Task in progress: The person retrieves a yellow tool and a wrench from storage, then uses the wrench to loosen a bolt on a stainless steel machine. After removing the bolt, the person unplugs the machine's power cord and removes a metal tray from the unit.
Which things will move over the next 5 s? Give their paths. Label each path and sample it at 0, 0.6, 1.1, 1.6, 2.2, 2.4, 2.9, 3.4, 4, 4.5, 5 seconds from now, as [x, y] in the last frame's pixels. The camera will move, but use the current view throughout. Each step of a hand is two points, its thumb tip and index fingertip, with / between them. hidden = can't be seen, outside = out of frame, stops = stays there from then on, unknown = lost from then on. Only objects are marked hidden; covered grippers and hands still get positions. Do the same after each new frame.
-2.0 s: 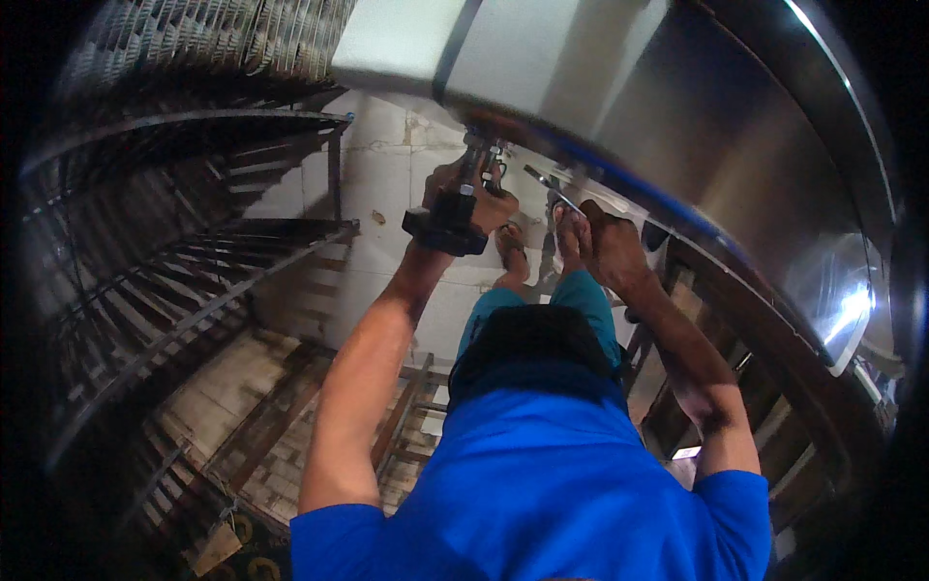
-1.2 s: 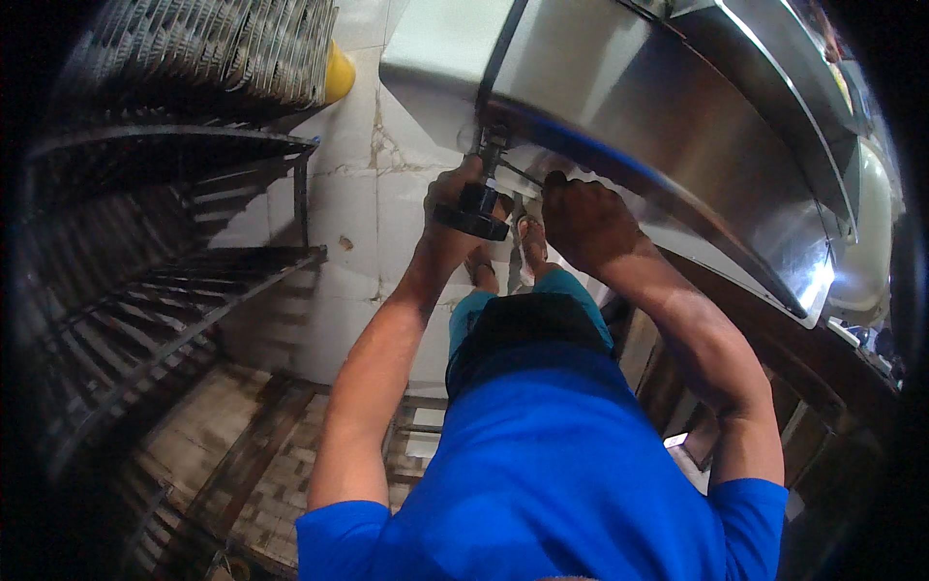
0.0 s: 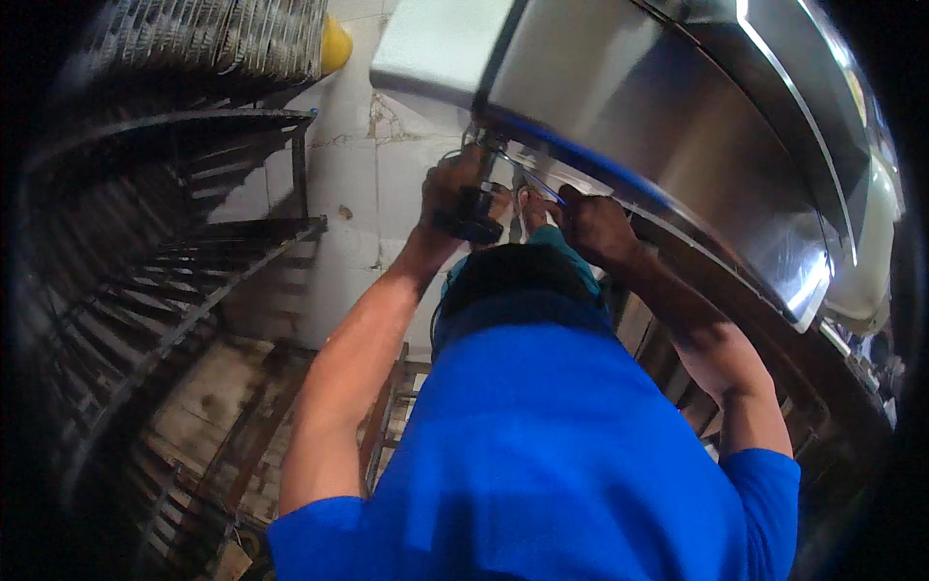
steel wrench: [541, 183] [541, 197] [524, 182] [537, 175] [547, 195] [533, 192] [530, 187] [489, 172] [494, 170] [513, 170] [532, 171]
left hand: [502, 190]/[488, 165] [508, 207]/[490, 187] [494, 197]/[478, 168] [488, 189]/[472, 164] [486, 190]/[472, 159] [493, 194]/[469, 157] [502, 192]/[469, 157] [500, 199]/[474, 159] [493, 201]/[470, 174] [494, 180]/[470, 145] [497, 161]/[483, 146]
right hand: [550, 209]/[564, 204] [559, 222]/[564, 214] [543, 215]/[542, 209] [564, 219]/[565, 212] [564, 234]/[566, 226] [545, 229]/[556, 232] [538, 208]/[551, 213] [485, 176]/[483, 177] [497, 178]/[498, 182] [525, 188]/[534, 194] [557, 208]/[562, 189]

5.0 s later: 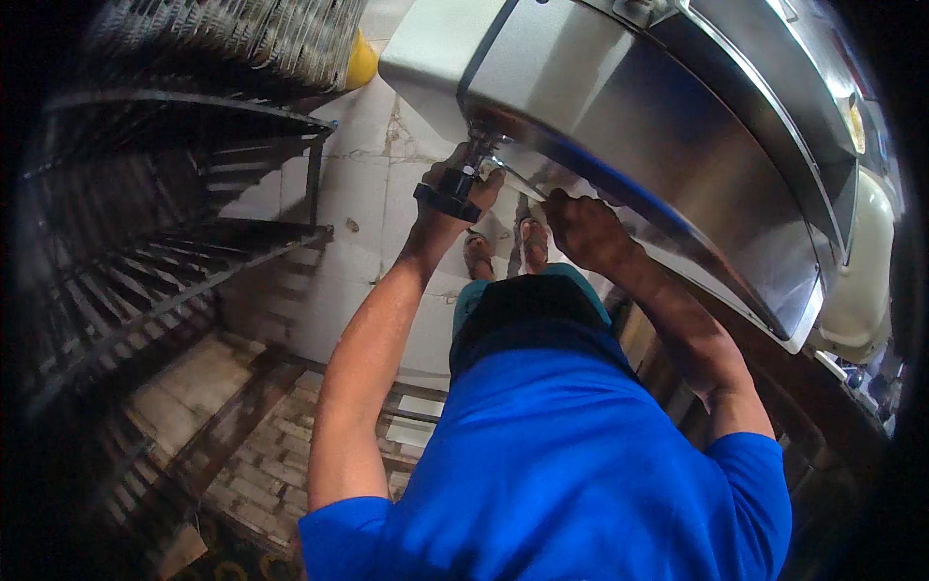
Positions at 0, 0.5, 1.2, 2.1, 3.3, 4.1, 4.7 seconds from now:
steel wrench: [525, 183] [524, 191] [531, 212] hidden [541, 233] hidden hidden
black star knob on long bolt: [449, 199] [449, 199] [449, 199] [449, 199] [426, 200] [395, 216] hidden
left hand: [493, 171]/[482, 157] [497, 179]/[481, 177] [503, 203]/[486, 195] [497, 218]/[487, 202] [466, 211]/[437, 177] [430, 188]/[420, 185] [309, 292]/[296, 284]
right hand: [547, 220]/[553, 203] [536, 216]/[554, 212] [545, 237]/[548, 240] [545, 231]/[552, 236] [565, 266]/[571, 260] [651, 333]/[652, 328] [642, 324]/[642, 321]

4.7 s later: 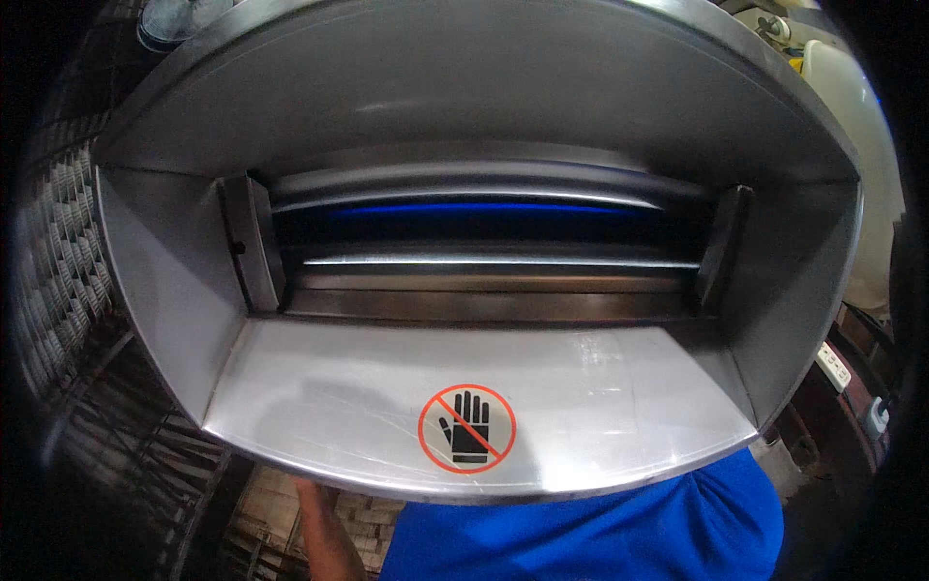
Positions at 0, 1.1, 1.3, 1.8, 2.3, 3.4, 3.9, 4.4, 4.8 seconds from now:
steel wrench: hidden hidden [441, 330] [594, 365] [687, 310] hidden hidden hidden hidden
black power cord with plug: [404, 235] [404, 235] [404, 235] [404, 235] [404, 235] [404, 235] [404, 235] [405, 236] [517, 269]
black star knob on long bolt: hidden [277, 399] [270, 388] [238, 325] [246, 391] hidden [301, 427] stops
left hand: [293, 441]/[287, 431] [276, 376]/[267, 358] [268, 351]/[252, 332] [245, 287]/[228, 265] [238, 347]/[203, 339] [372, 362]/[355, 342] [381, 289]/[355, 273] [406, 251]/[401, 250] [491, 297]/[499, 295]
right hand: [596, 334]/[599, 324] [498, 340]/[507, 325] [473, 356]/[486, 335] [588, 384]/[589, 382] [677, 325]/[676, 325] [683, 282]/[687, 278] [575, 373]/[583, 360] [565, 387]/[580, 372] [536, 349]/[547, 316]

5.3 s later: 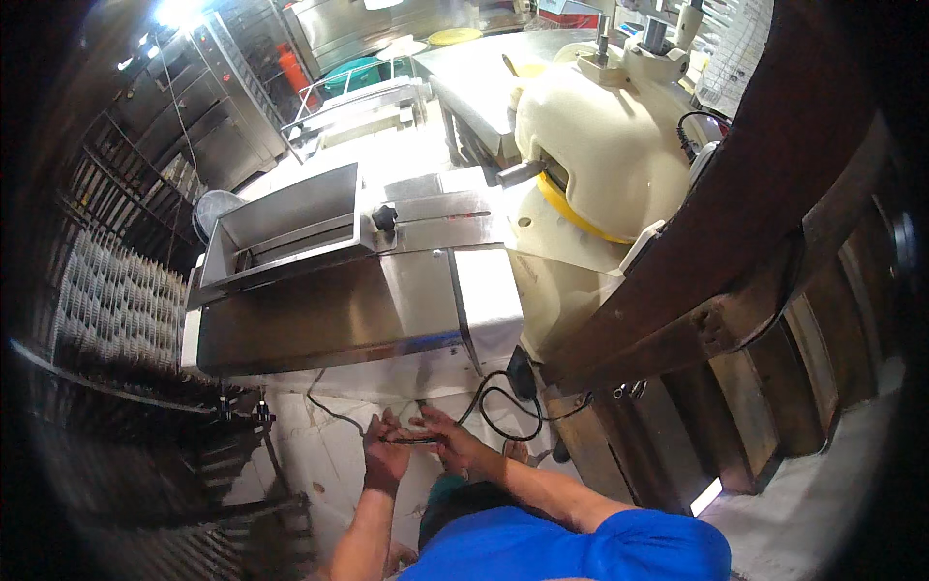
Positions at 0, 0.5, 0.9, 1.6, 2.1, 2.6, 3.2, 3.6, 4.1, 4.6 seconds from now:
black power cord with plug: [472, 410] [496, 428] [503, 461] [461, 411] [498, 434] [489, 429] [565, 403] [556, 406] [643, 257] [660, 269]
left hand: [369, 415]/[383, 415] [471, 431]/[460, 415] [481, 453]/[482, 456] [527, 393]/[533, 390] [601, 301]/[607, 280] [613, 333]/[635, 307] [596, 289]/[599, 337] [606, 246]/[617, 282] [611, 215]/[600, 238] [631, 219]/[613, 228]
right hand: [436, 425]/[430, 414] [462, 435]/[461, 431] [478, 474]/[465, 439] [516, 430]/[513, 422] [557, 405]/[557, 394] [648, 361]/[670, 323] [653, 340]/[672, 321] [650, 294]/[667, 279] [709, 245]/[716, 224] [707, 289]/[710, 277]

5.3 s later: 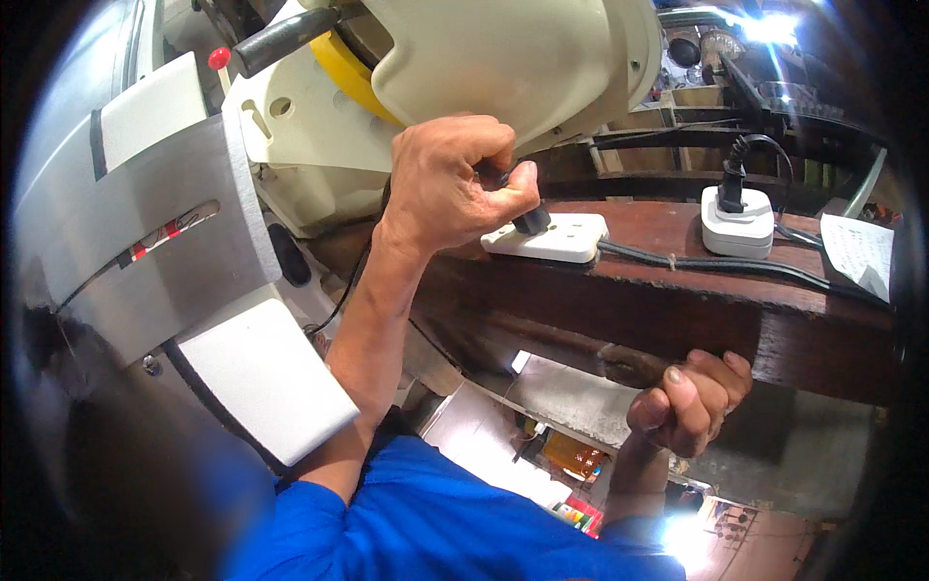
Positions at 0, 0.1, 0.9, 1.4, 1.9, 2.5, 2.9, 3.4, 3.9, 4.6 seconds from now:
black power cord with plug: [363, 259] [374, 262] [260, 282] [260, 282] [260, 282] hidden hidden hidden hidden hidden
left hand: [525, 174]/[485, 173] [531, 178]/[497, 178] [433, 387]/[430, 376] [282, 477]/[268, 466] [211, 532]/[201, 523] [128, 500]/[128, 488] [66, 430]/[66, 421] unknown
right hand: [651, 389]/[668, 382] [649, 390]/[667, 384] [670, 343]/[676, 331] [269, 579]/outside [91, 483]/[82, 463] [162, 513]/[156, 466] [273, 493]/[290, 485] [53, 375]/[62, 368] [60, 289]/[56, 281] [61, 306]/[57, 286]

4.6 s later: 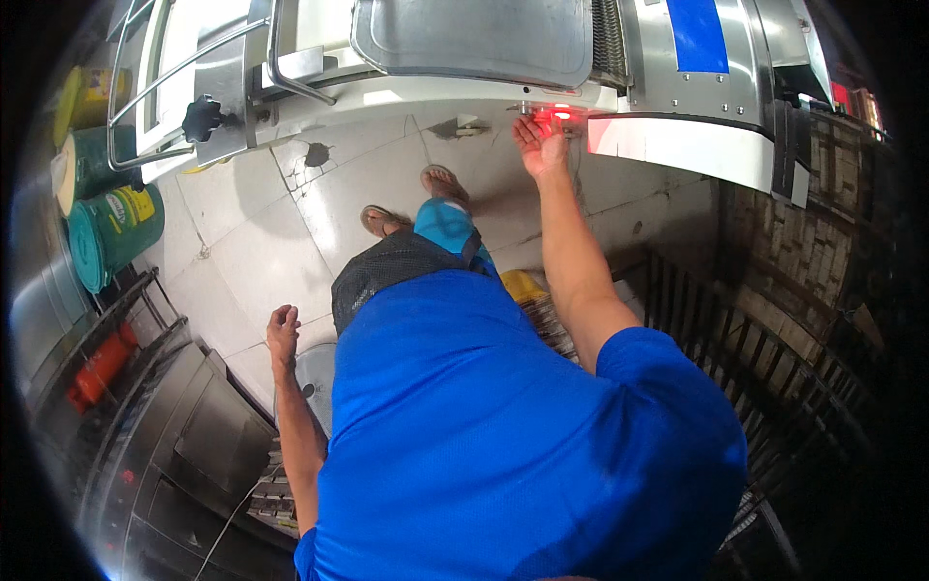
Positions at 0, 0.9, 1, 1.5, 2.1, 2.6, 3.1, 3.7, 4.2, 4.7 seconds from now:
metal tray: [476, 32] outside outside outside outside hidden hidden [77, 215] [107, 203] [160, 127]
left hand: [295, 308]/[293, 307] [369, 188]/[358, 171] [387, 153]/[376, 135] [378, 220]/[370, 212] outside/[339, 6] outside unknown
right hand: [554, 116]/[531, 116] [571, 51]/[596, 43] [566, 30]/[595, 28] [539, 2]/[570, 1] [554, 9]/[574, 15] outside unknown

